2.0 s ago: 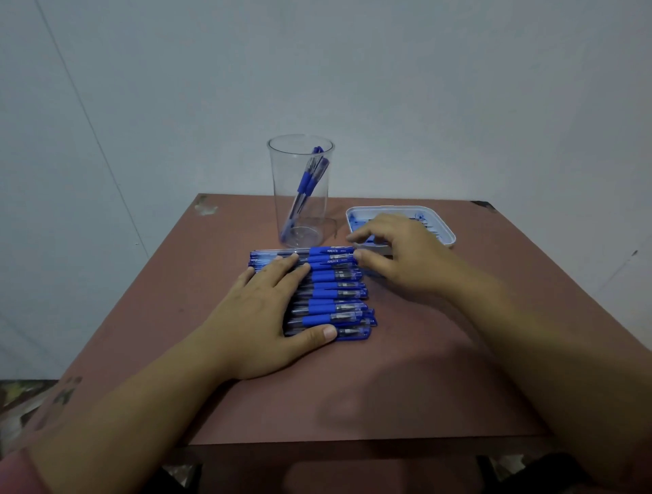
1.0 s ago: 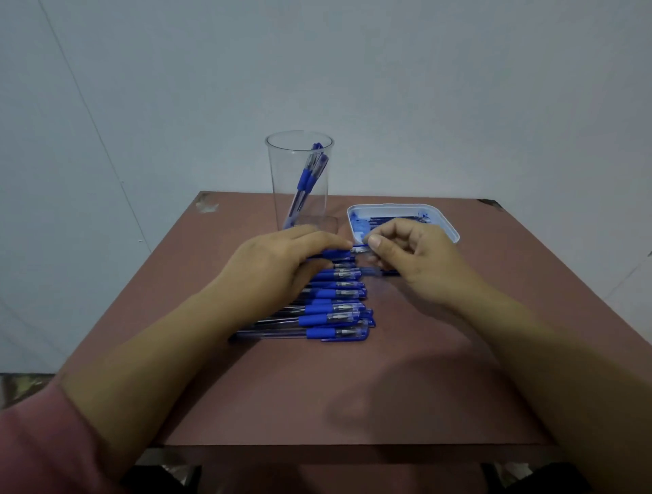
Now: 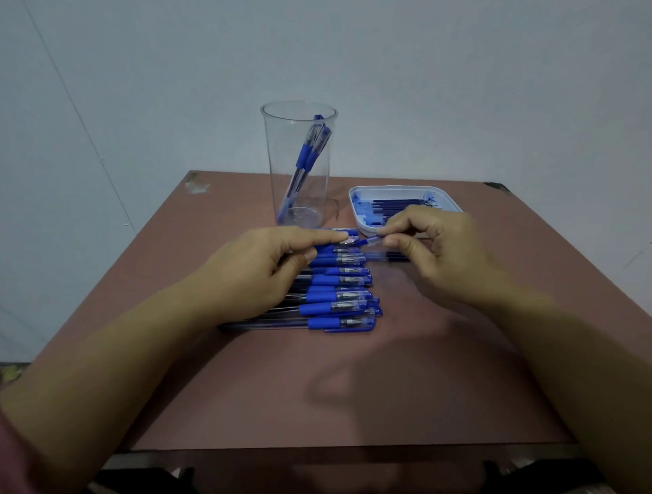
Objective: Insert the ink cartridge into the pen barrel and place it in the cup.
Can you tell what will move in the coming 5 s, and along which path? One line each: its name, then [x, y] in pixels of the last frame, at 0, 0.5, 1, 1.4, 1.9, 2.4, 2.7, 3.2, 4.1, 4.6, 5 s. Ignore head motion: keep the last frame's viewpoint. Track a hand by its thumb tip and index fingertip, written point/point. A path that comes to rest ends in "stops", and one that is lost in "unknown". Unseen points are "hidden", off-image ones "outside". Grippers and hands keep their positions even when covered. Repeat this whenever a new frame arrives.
clear pen cap with blue clip: [371, 241] [396, 259] [399, 287] stops
small metal pen tip: [348, 243] [349, 248] [354, 247] [354, 249] [353, 249] [353, 248] [353, 248] [357, 248] [391, 264] [388, 269] [388, 269]
left hand: [313, 249]/[349, 226] [317, 254]/[328, 232] [317, 254]/[335, 229] [321, 255]/[339, 228] [322, 255]/[340, 231] [322, 255]/[338, 234] [324, 255]/[339, 231] [324, 257]/[340, 232] [318, 254]/[334, 232] stops
right hand: [382, 234]/[374, 234] [399, 263]/[399, 254] [383, 258]/[386, 252] [355, 245]/[357, 250] [351, 252]/[352, 244] [351, 251]/[352, 239] [349, 254]/[354, 240] [353, 245]/[352, 250] [393, 257]/[378, 259] [389, 245]/[373, 237] [374, 246]/[369, 245]

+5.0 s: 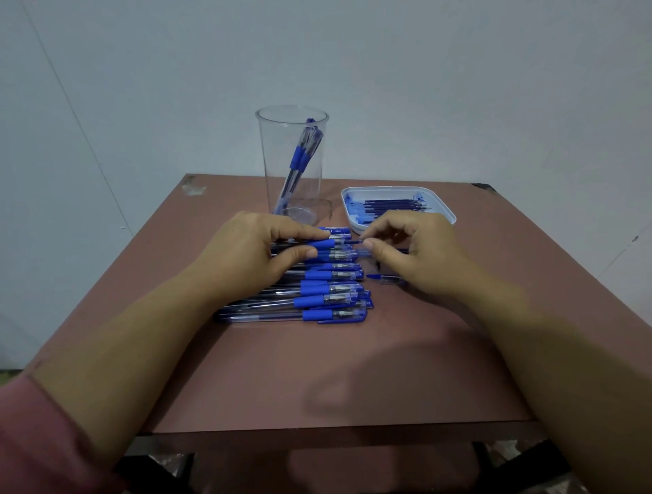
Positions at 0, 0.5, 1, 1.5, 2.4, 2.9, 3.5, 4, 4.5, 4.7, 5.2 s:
blue-grip clear pen barrel: [306, 243] [308, 245] [308, 245] [300, 237] [299, 236] [300, 236] [298, 232] [295, 232] [301, 249] stops
blue ink cartridge: [352, 241] [352, 243] [355, 244] [401, 243] [401, 251] [401, 251] [401, 251] hidden hidden hidden hidden
blue ink cartridge with clear end: hidden hidden hidden hidden hidden [392, 212] [391, 219] [382, 234] [376, 247] [359, 248] [352, 241]
left hand: [313, 249]/[327, 229] [314, 252]/[329, 232] [314, 252]/[331, 231] [305, 243]/[318, 223] [306, 243]/[321, 217] [307, 243]/[322, 218] [306, 240]/[321, 215] [305, 239]/[320, 216] [312, 255]/[329, 235] [313, 254]/[328, 233] [311, 250]/[327, 230]
right hand: [364, 242]/[360, 240] [361, 247]/[353, 236] [361, 247]/[354, 235] [401, 242]/[396, 240] [397, 217]/[391, 203] [393, 214]/[388, 208] [387, 229]/[381, 219] [381, 241]/[376, 234] [374, 248]/[365, 242] [355, 258]/[343, 235] [363, 249]/[358, 228]

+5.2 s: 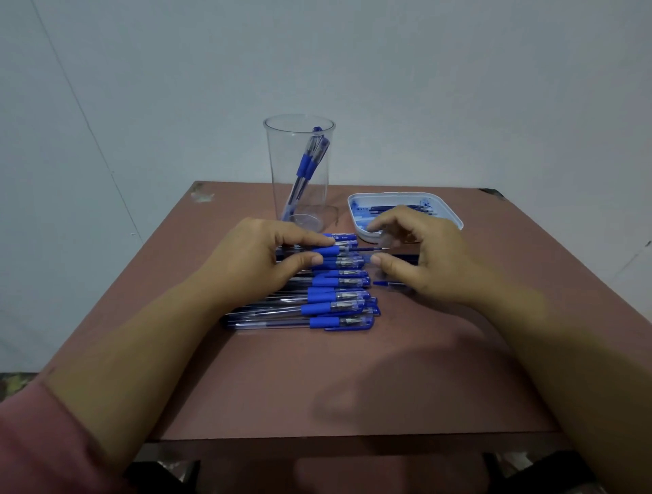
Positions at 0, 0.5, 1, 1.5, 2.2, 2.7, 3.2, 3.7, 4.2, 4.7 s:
clear pen cap with blue clip: [390, 284] [390, 284] [390, 284] [390, 284] [390, 284] [390, 284] [390, 284] [390, 284] [397, 288] [393, 250]
small metal pen tip: [385, 270] [385, 270] [383, 246] [358, 251] [354, 249] [352, 249] [353, 249] [355, 254] [350, 247] [350, 246]
right hand: [370, 257]/[365, 235] [389, 247]/[371, 234] [382, 250]/[379, 250] [358, 258]/[356, 246] [352, 258]/[345, 229] [354, 252]/[351, 245] [355, 256]/[353, 242] [357, 258]/[358, 250] [393, 284]/[390, 262] [386, 258]/[387, 249]

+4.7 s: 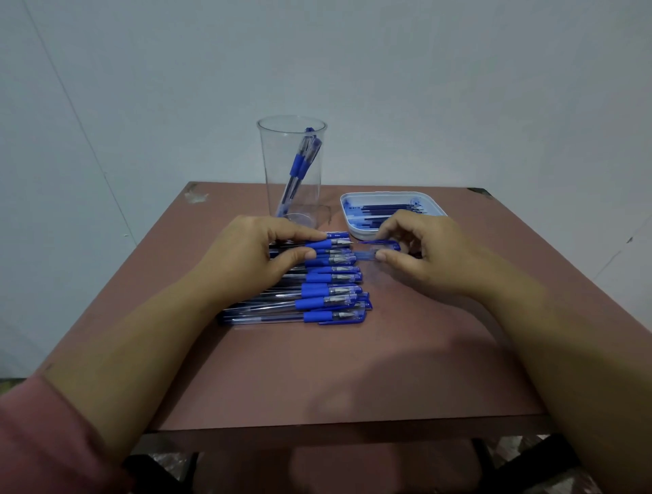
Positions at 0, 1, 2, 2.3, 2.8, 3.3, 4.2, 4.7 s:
blue-grip clear pen barrel: [303, 244] [324, 234] [297, 141] [293, 172] stops
clear pen cap with blue clip: [383, 244] [368, 226] [317, 105] [300, 134] stops
blue-grip clear pen barrel: hidden hidden [294, 244] [294, 244] [294, 244] [294, 244] [308, 241] [309, 255]
clear pen cap with blue clip: hidden hidden [336, 242] [336, 242] [336, 242] [338, 242] [350, 235] [351, 247]
left hand: [312, 251]/[325, 230] [325, 260]/[314, 207] [301, 311]/[296, 256] [298, 310]/[296, 254] [298, 311]/[296, 256] [300, 310]/[296, 255] [315, 245]/[334, 228] [319, 254]/[344, 242]
right hand: [377, 254]/[378, 245] [358, 232]/[358, 222] [319, 110]/[321, 95] [298, 152]/[297, 134] [345, 231]/[336, 218] [344, 238]/[338, 233] [347, 239]/[342, 234] [351, 241]/[345, 242]

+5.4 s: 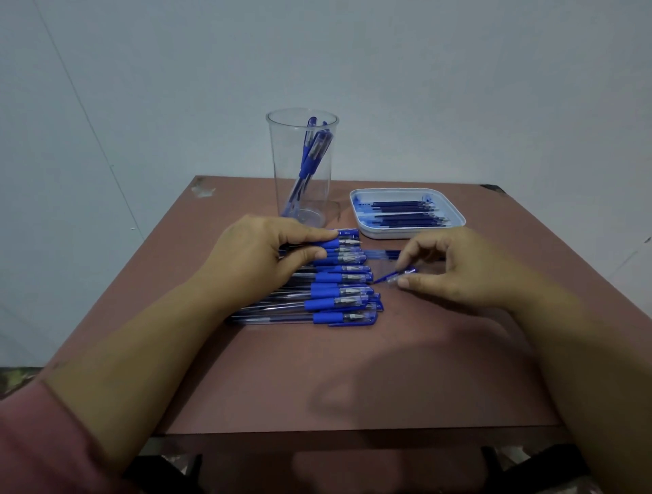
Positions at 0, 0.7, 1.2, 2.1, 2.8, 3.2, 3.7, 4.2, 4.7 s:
small metal pen tip: [350, 242] [356, 247] [355, 245] [356, 246] [365, 247] [390, 261] [381, 269] stops
right hand: [397, 282]/[397, 271] [359, 248]/[355, 246] [354, 250]/[354, 240] [354, 251]/[354, 238] [360, 252]/[359, 242] [394, 257]/[383, 259] [379, 246]/[370, 233] [372, 251]/[364, 238] [368, 254]/[360, 243]

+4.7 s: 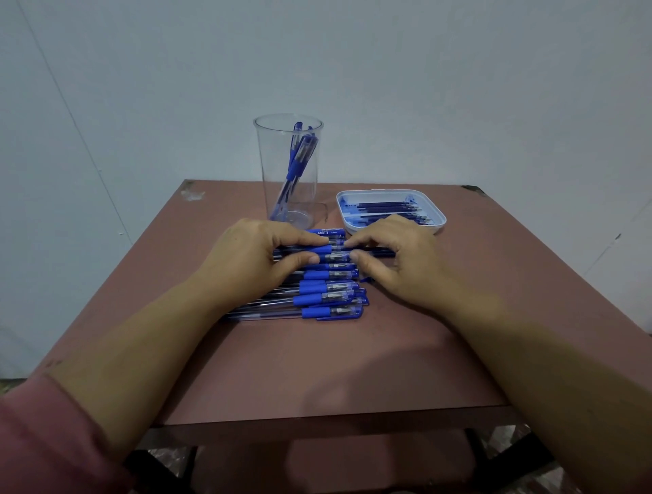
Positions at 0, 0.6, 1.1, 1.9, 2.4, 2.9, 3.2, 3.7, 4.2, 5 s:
blue-grip clear pen barrel: [304, 249] [299, 243] [296, 240] [296, 239] [296, 238] [296, 235] [296, 234] [297, 239] [301, 247] [302, 246]
blue ink cartridge: [347, 247] [369, 239] [391, 245] [392, 249] [392, 249] [392, 249] hidden hidden hidden hidden
blue ink cartridge with clear end: hidden hidden hidden hidden [383, 214] [389, 224] [380, 235] [375, 238] [359, 247] [347, 245]
left hand: [314, 256]/[323, 236] [308, 250]/[316, 230] [306, 248]/[314, 227] [306, 247]/[313, 225] [305, 246]/[313, 222] [306, 243]/[312, 219] [308, 242]/[313, 217] [307, 245]/[316, 222] [310, 254]/[323, 231] [313, 253]/[323, 231]
right hand: [353, 252]/[346, 241] [380, 238]/[371, 230] [392, 244]/[383, 238] [392, 209]/[383, 202] [382, 215]/[380, 211] [385, 231]/[384, 220] [375, 241]/[374, 232] [374, 244]/[372, 238] [359, 249]/[353, 238] [361, 248]/[351, 233]

